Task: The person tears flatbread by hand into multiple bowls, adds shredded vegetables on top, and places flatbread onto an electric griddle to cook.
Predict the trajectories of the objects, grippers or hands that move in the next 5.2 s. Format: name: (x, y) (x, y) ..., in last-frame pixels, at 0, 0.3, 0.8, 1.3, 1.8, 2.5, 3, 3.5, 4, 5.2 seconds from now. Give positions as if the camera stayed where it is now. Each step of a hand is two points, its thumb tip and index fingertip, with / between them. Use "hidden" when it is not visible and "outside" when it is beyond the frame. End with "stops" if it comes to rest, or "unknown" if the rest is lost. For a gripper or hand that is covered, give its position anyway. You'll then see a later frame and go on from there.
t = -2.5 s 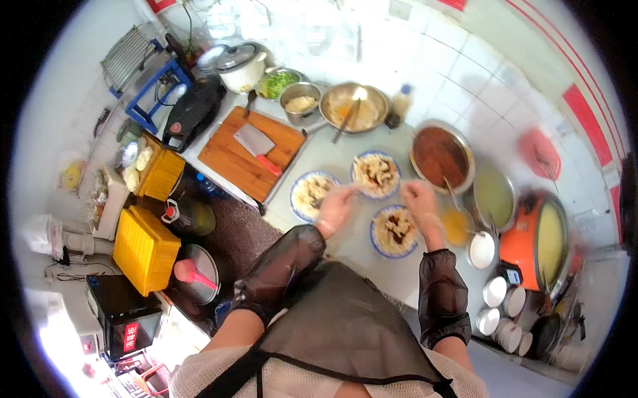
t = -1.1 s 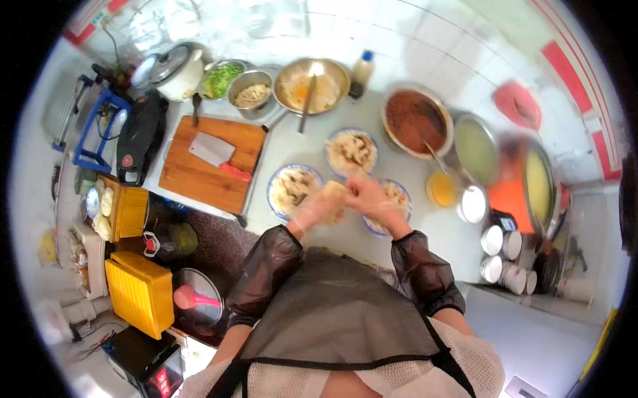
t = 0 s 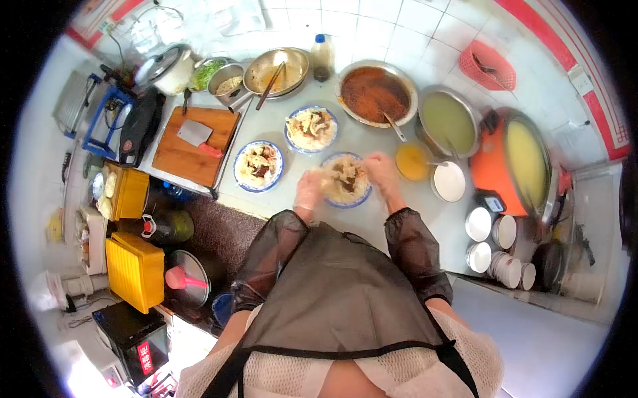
left hand: (328, 182)/(324, 172) (327, 172)/(332, 177) (331, 193)/(332, 180) (326, 187)/(323, 178) (338, 188)/(335, 175) (330, 184)/(326, 182) (323, 190)/(326, 188) (317, 182)/(318, 183) (326, 184)/(327, 185) (180, 126)/(183, 126)
right hand: (354, 165)/(356, 163) (338, 173)/(342, 168) (346, 177)/(348, 179) (341, 164)/(345, 157) (332, 188)/(335, 189) (352, 176)/(354, 177) (340, 184)/(345, 184) (356, 173)/(358, 172) (340, 181)/(344, 183) (197, 73)/(195, 68)

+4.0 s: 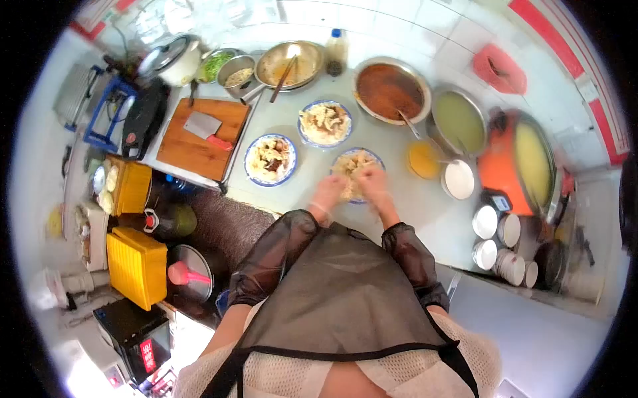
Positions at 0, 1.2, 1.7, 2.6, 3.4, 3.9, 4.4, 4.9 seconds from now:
handful of shredded green vegetables: hidden (208, 65) (211, 60) (316, 123) stops
handful of shredded green vegetables: hidden hidden hidden hidden hidden (220, 69) (212, 56) (264, 145)
left hand: (343, 180)/(344, 181) (187, 118)/(191, 117) (183, 120)/(187, 121) (283, 129)/(288, 117) (260, 131)/(265, 122) (182, 134)/(184, 129) (186, 122)/(190, 121) (237, 158)/(242, 151)
right hand: (357, 177)/(361, 179) (205, 63)/(204, 59) (204, 57)/(209, 52) (311, 122)/(319, 116) (257, 51)/(260, 52) (218, 65)/(220, 64) (205, 51)/(210, 51) (250, 146)/(260, 136)

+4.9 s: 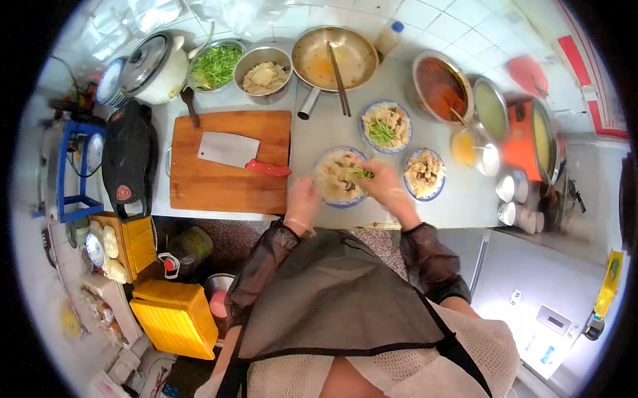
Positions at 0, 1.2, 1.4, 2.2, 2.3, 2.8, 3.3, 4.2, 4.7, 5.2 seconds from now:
blue-rimmed bowl of food: (342, 176) (339, 174) (332, 168) stops
handful of shredded green vegetables: (359, 173) (352, 173) (345, 159) stops
handful of shredded green vegetables: hidden hidden hidden hidden hidden hidden hidden (144, 54) (309, 90) (510, 208)
left hand: (314, 189)/(316, 177) (327, 193)/(327, 183) (321, 191)/(318, 181) (309, 201)/(309, 198) (306, 203)/(303, 198) (307, 193)/(298, 185) (266, 177)/(263, 167) (206, 145)/(215, 139) (255, 123)/(276, 111) (401, 188)/(399, 178)
right hand: (353, 181)/(355, 165) (364, 164)/(362, 162) (390, 185)/(392, 180) (365, 166)/(364, 160) (363, 167)/(361, 162) (356, 151)/(352, 145) (261, 71)/(259, 68) (216, 51)/(223, 50) (294, 117)/(286, 113) (434, 183)/(430, 168)

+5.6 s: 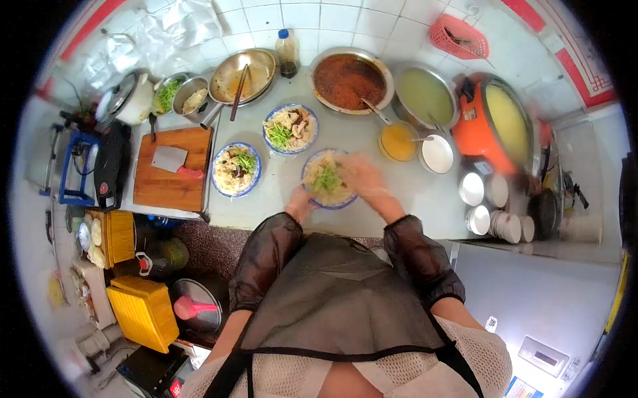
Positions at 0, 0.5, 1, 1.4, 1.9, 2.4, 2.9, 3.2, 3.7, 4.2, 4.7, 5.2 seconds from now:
blue-rimmed bowl of food: (330, 179) (312, 194) (302, 192) (302, 191) (304, 190) (306, 189) (318, 188) (325, 193) (332, 189) stops
clear plastic bag: hidden hidden hidden hidden hidden (305, 189) (319, 187) (328, 188) (333, 186) (332, 181) (328, 184) (335, 181)
left hand: (318, 191)/(318, 180) (295, 213)/(295, 195) (290, 212)/(287, 194) (289, 214)/(290, 200) (291, 211)/(292, 197) (294, 211)/(295, 197) (304, 205)/(305, 197) (307, 212)/(309, 206) (317, 198)/(319, 188) (302, 217)/(298, 215) (333, 177)/(332, 164) (319, 173)/(319, 173)
right hand: (356, 170)/(352, 164) (347, 170)/(336, 171) (358, 187)/(350, 185) (357, 180)/(353, 179) (359, 177)/(355, 181) (343, 187)/(343, 189) (343, 180)/(341, 176) (339, 162)/(342, 158) (329, 166)/(329, 169) (346, 164)/(342, 155) (327, 179)/(323, 174) (330, 170)/(329, 166)

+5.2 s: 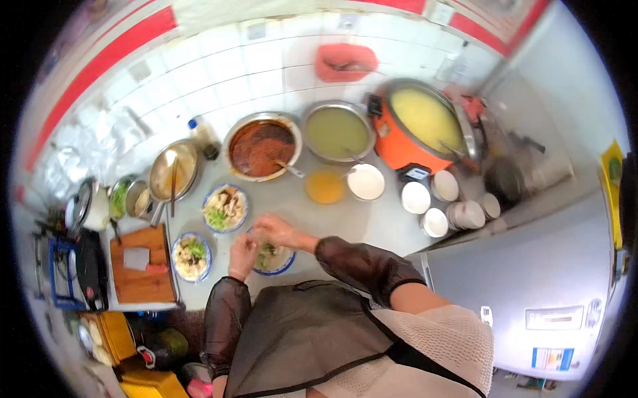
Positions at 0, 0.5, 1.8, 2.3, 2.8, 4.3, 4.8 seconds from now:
blue-rimmed bowl of food: (272, 253) (272, 253) (272, 253) (263, 252) (315, 224) stops
blue-rimmed bowl of food: (191, 257) (191, 257) (191, 257) (191, 257) (208, 263) (208, 269) (211, 261)
clear plastic bag: (265, 248) (261, 255) (259, 252) (266, 247) (323, 230) stops
clear plastic bag: hidden hidden (190, 257) (190, 257) (207, 263) (187, 275) (189, 272)
left hand: (254, 243)/(253, 243) (248, 246)/(244, 238) (250, 249)/(246, 243) (191, 279)/(189, 273) (206, 288)/(201, 276) (199, 287)/(198, 273) (191, 287)/(192, 290)
right hand: (258, 239)/(257, 235) (252, 247)/(247, 245) (251, 248)/(247, 246) (247, 273)/(245, 269) (218, 246)/(213, 254) (179, 269)/(172, 263) (202, 243)/(196, 240)

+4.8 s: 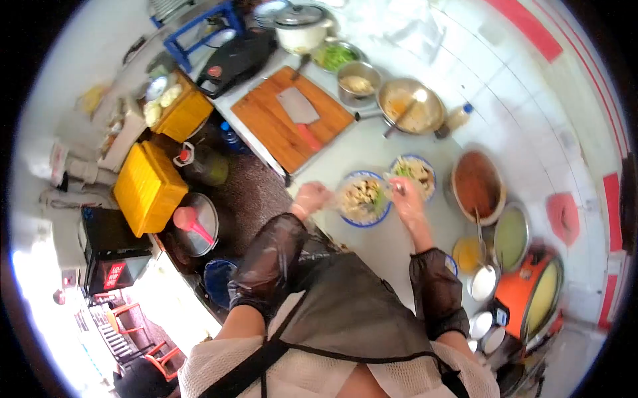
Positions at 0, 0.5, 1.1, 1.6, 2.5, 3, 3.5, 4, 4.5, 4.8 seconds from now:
cleaver with red handle: (300, 111) (300, 111) (300, 111) (300, 111) (300, 111) (296, 108) (327, 93) (325, 86) stops
dark wooden spatula: (301, 66) (301, 66) (301, 66) (301, 66) (301, 66) (301, 66) (301, 66) (301, 61) (275, 83) (239, 68)
black electric griddle lid: (236, 61) (236, 61) (236, 61) (236, 61) (236, 61) (236, 61) (236, 61) (237, 60) (231, 56) (233, 29)
left hand: (330, 194)/(326, 195) (375, 193)/(374, 187) (367, 186)/(373, 178) (366, 194)/(367, 189) (362, 180)/(363, 181) (252, 159)/(251, 135) (198, 114)/(197, 109) (199, 92)/(202, 88) (193, 78)/(194, 77) (195, 25)/(199, 20)
right hand: (392, 192)/(391, 183) (374, 186)/(372, 183) (371, 185)/(366, 182) (375, 188)/(376, 189) (367, 190)/(364, 187) (293, 131)/(294, 116) (323, 109)/(327, 106) (292, 68)/(296, 69) (258, 92)/(262, 91) (226, 76)/(235, 70)

